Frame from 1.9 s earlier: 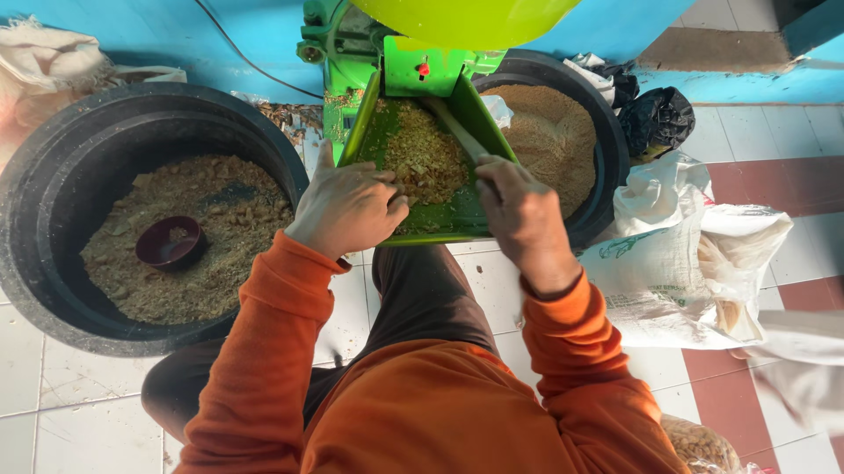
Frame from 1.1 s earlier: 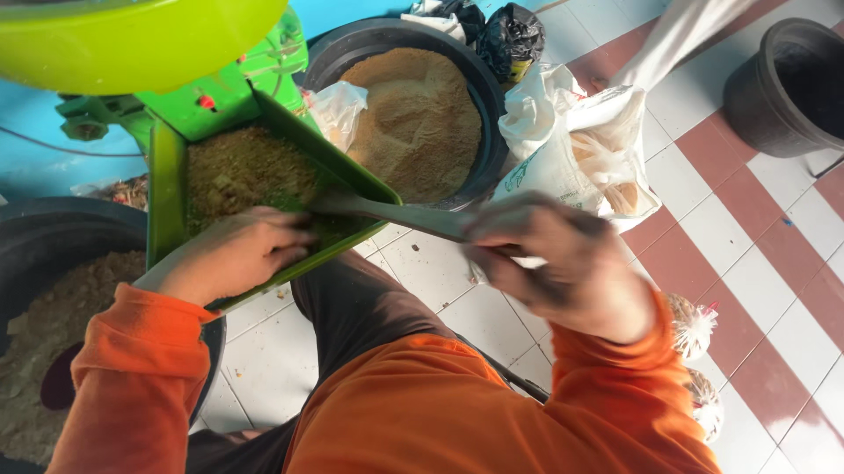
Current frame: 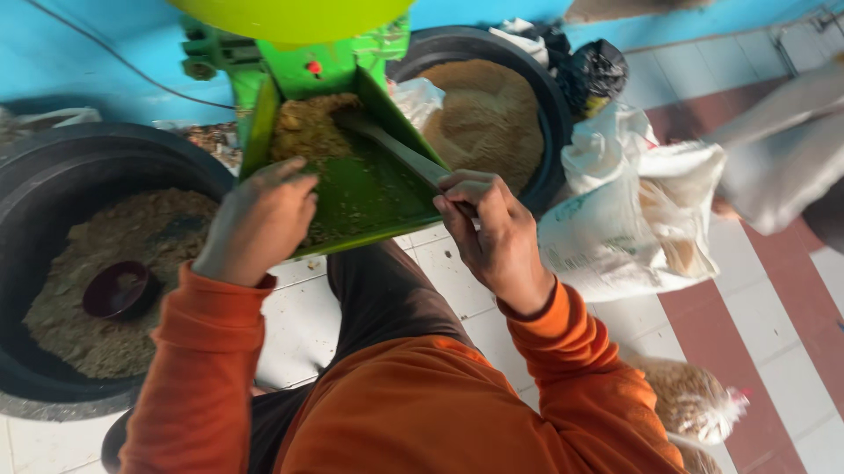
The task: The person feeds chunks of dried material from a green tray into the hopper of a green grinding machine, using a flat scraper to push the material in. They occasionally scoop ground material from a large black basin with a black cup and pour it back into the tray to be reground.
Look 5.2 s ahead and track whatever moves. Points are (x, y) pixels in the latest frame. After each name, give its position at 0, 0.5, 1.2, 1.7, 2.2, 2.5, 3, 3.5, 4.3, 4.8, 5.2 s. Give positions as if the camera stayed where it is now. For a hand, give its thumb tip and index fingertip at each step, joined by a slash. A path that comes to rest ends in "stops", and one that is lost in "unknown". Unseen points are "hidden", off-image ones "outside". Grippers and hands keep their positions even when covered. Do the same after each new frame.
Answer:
wooden spatula scraper: (411, 158) (375, 134) (359, 146) (346, 133) (343, 157) (337, 156) (343, 148) (317, 179) (356, 137) (365, 189) (183, 104)
left hand: (310, 197)/(314, 177) (301, 195)/(311, 190) (299, 198)/(304, 194) (296, 194)/(298, 191) (268, 172)/(272, 162) (271, 175)/(276, 164) (272, 176)/(276, 163) (269, 184)/(273, 166) (275, 190)/(278, 187) (334, 202)/(324, 171) (252, 128)/(247, 121)
right hand: (446, 208)/(460, 199) (401, 175)/(408, 166) (402, 188)/(405, 182) (374, 175)/(376, 165) (383, 193)/(392, 187) (371, 187)/(377, 183) (383, 182)/(393, 176) (346, 224)/(352, 217) (380, 185)/(385, 176) (379, 218)/(404, 171) (324, 230)/(293, 226)

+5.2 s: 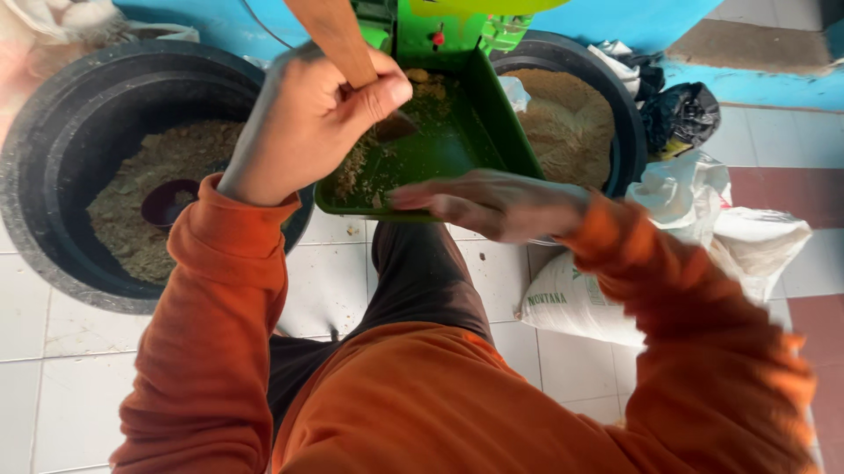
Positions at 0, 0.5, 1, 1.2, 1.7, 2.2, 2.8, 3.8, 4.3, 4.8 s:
wooden spatula scraper: (348, 55) (325, 19) (284, 40) (269, 35) (277, 44) (434, 145) (458, 117) (488, 137) (466, 123) (499, 127)
left hand: (402, 94)/(397, 87) (408, 70)/(394, 67) (375, 86)/(367, 77) (324, 37)/(324, 34) (373, 87)/(368, 85) (410, 157)/(424, 137) (402, 165)/(409, 132) (409, 172)/(418, 145) (409, 177)/(419, 153) (408, 170)/(419, 145)
right hand: (432, 210)/(393, 198) (408, 173)/(380, 162) (397, 145)/(389, 143) (375, 203)/(348, 201) (425, 163)/(408, 142) (476, 138)/(440, 113) (479, 175)/(486, 166) (522, 181)/(527, 173) (489, 181)/(494, 170) (545, 181)/(549, 173)

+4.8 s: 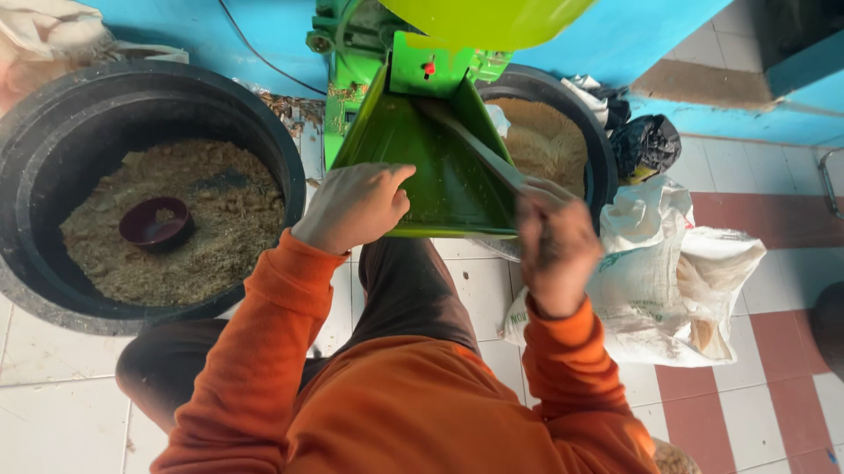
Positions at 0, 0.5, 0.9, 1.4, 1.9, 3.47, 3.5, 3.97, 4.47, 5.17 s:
wooden spatula scraper: (485, 153) (516, 163) (500, 182) (477, 155) (460, 157) (496, 172) (508, 194) (757, 85) hidden hidden
left hand: (399, 191)/(409, 168) (397, 186)/(395, 172) (401, 189)/(394, 182) (411, 195)/(379, 214) (412, 200)/(393, 214) (406, 193)/(397, 195) (406, 191)/(398, 193) (410, 194)/(397, 192) (195, 221)/(158, 199) (141, 215)/(111, 216)
right hand: (527, 201)/(531, 194) (605, 216)/(602, 214) (587, 233)/(586, 228) (495, 199)/(504, 189) (486, 209)/(491, 201) (590, 234)/(591, 232) (582, 233)/(581, 230) (836, 276)/(843, 272) (433, 267)/(439, 262) (161, 214)/(166, 205)

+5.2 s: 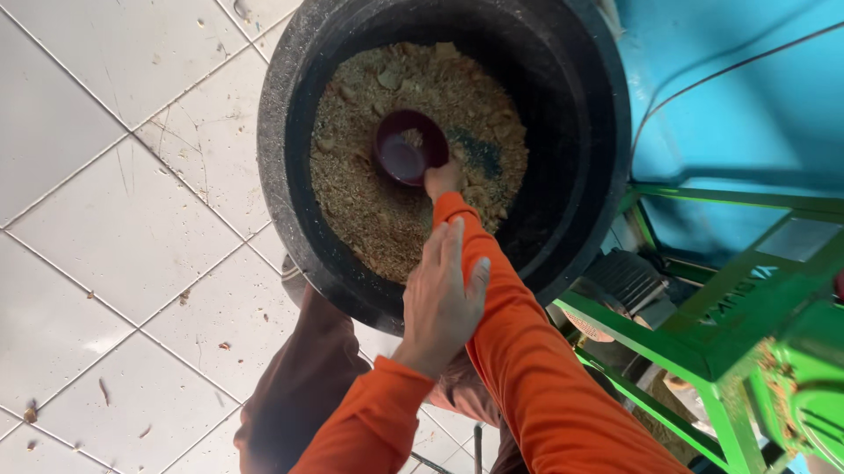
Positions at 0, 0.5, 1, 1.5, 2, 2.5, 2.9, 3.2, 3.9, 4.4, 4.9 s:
black bowl with red inside: (410, 147) (345, 155) (369, 174) (496, 74) (414, 164) (401, 102) (479, 232) (511, 183) (486, 248) (478, 263) (517, 244)
left hand: (487, 260)/(455, 214) (481, 250)/(458, 216) (484, 255)/(465, 223) (456, 275)/(442, 247) (492, 274)/(475, 243) (493, 286)/(474, 252) (521, 303)/(502, 265) (561, 324)/(544, 282) (589, 354)/(576, 311) (561, 339)/(549, 308) (553, 300)/(532, 239)
right hand: (425, 150)/(435, 143) (374, 168)/(388, 145) (402, 179)/(398, 151) (475, 97)/(533, 74) (430, 187)/(403, 142) (407, 124)/(375, 93) (491, 252)/(484, 202) (511, 215)/(506, 165) (482, 254)/(493, 217) (478, 240)/(477, 220) (560, 253)/(521, 227)

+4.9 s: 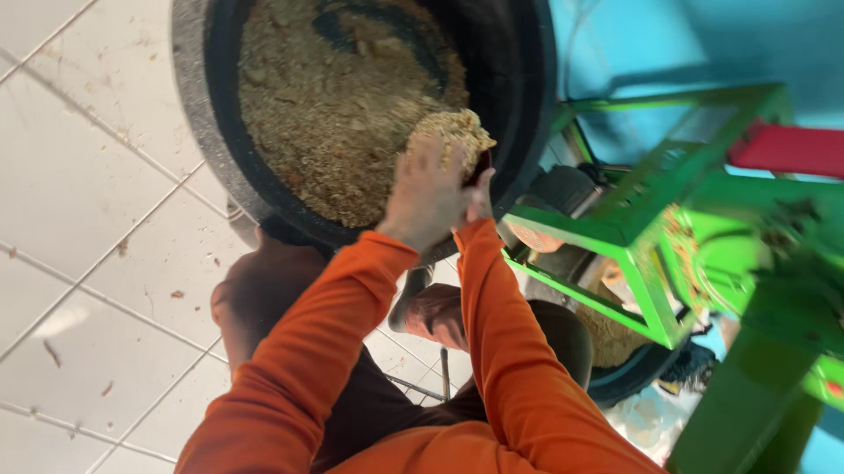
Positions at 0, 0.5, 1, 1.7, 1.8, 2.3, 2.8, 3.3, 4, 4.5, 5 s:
black bowl with red inside: (455, 151) (478, 172) (478, 203) (570, 398) (614, 465) outside (752, 439) (734, 424) (812, 473) outside outside
left hand: (486, 186)/(462, 130) (543, 189)/(503, 98) (642, 222)/(577, 181) outside/(645, 367) outside outside outside outside (224, 358)/(218, 360) unknown
right hand: (496, 156)/(459, 136) (538, 172)/(492, 141) (558, 189)/(509, 158) (733, 445)/(628, 372) outside/(701, 456) outside outside/(843, 472) outside/(838, 451) outside outside outside

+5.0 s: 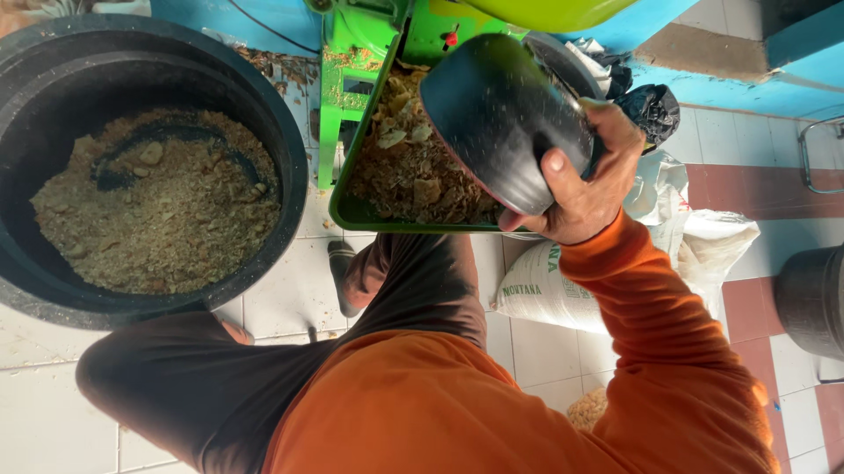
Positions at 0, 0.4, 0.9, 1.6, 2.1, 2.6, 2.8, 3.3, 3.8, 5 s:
black bowl with red inside: (509, 124) (156, 197) (182, 199) (203, 123) stops
left hand: (89, 424)/(85, 428) (85, 390)/(80, 395) (386, 157)/(376, 159) (438, 107)/(425, 109) (294, 143)/(280, 139) (81, 379)/(67, 382) (84, 380)/(68, 380) (124, 307)/(108, 295) (412, 175)/(416, 149) (402, 179)/(390, 181)
right hand: (486, 224)/(548, 154) (273, 302)/(301, 191) (243, 311)/(237, 286) (517, 189)/(515, 169) (480, 166)/(465, 143) (445, 168)/(442, 159) (468, 145)/(464, 139) (495, 182)/(484, 160) (448, 166)/(434, 134) (562, 117)/(566, 99)

